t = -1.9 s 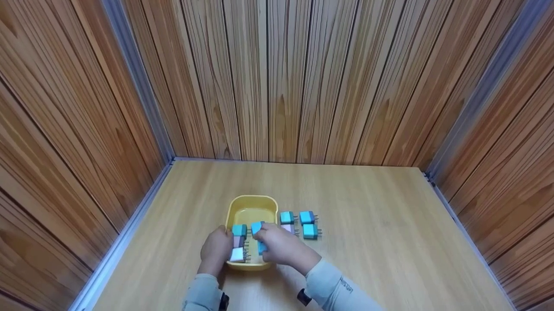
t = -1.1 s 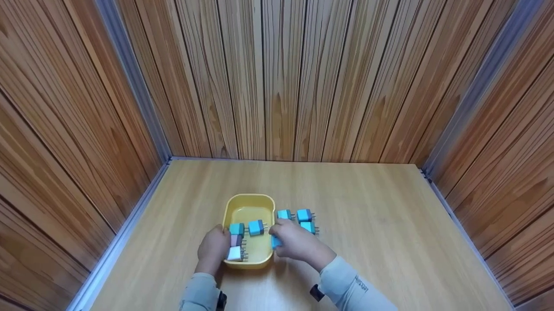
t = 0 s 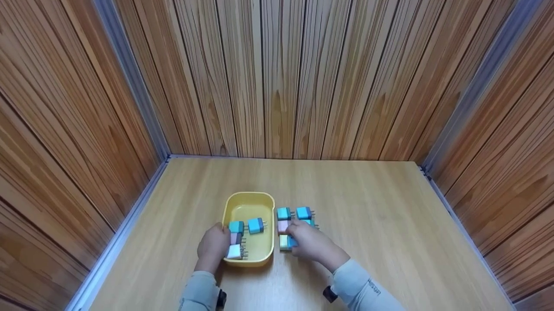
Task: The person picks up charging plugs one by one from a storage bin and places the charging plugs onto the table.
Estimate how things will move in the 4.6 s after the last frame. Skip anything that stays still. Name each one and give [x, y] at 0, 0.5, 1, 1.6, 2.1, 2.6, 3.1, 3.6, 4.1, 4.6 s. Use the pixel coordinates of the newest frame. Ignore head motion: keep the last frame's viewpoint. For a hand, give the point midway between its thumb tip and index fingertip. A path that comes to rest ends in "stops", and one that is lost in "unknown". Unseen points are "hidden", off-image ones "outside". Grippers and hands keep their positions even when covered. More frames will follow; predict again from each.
blue charging plug: [292, 243] [298, 243] [302, 242] [304, 242] stops
right hand: [290, 241] [297, 243] [302, 242] [305, 242] [305, 243] [306, 243] [305, 243] stops

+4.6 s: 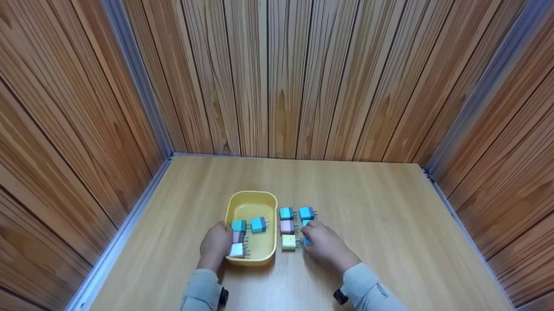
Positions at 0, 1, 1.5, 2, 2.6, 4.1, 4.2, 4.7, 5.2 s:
right hand: [306, 239] [281, 233] [263, 236] [254, 241] [248, 246] [240, 251] stops

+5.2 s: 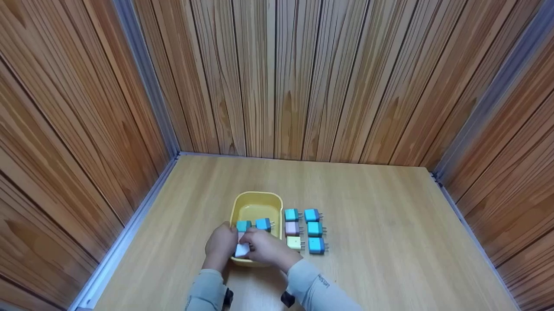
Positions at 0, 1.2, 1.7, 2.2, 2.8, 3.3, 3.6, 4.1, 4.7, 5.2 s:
white charging plug: [242, 250] [261, 237] [270, 230] [280, 223] [291, 219] [299, 215] [304, 213] [312, 212] [324, 212] [328, 213]
right hand: [246, 252] [265, 238] [274, 229] [285, 223] [298, 218] [304, 214] [309, 213] [317, 210] [330, 211] [334, 209]

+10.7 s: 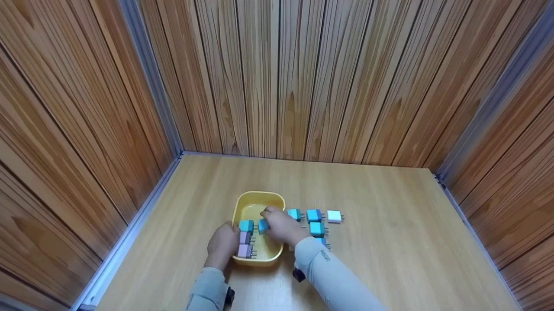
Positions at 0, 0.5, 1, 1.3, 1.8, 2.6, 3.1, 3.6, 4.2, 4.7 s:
blue charging plug: [263, 226] [262, 226] [262, 226] [262, 227] [262, 225] [265, 223] [267, 221] [274, 219] [286, 218] [301, 219]

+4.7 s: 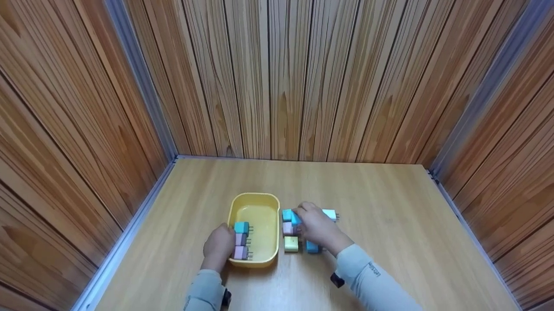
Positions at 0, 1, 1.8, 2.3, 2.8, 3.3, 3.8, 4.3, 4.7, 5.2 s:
blue charging plug: [295, 219] [318, 219] [330, 224] [329, 229] stops
right hand: [300, 218] [324, 218] [335, 219] [334, 224] [332, 222] [332, 223] [317, 221] [291, 222] [273, 228] [258, 234]

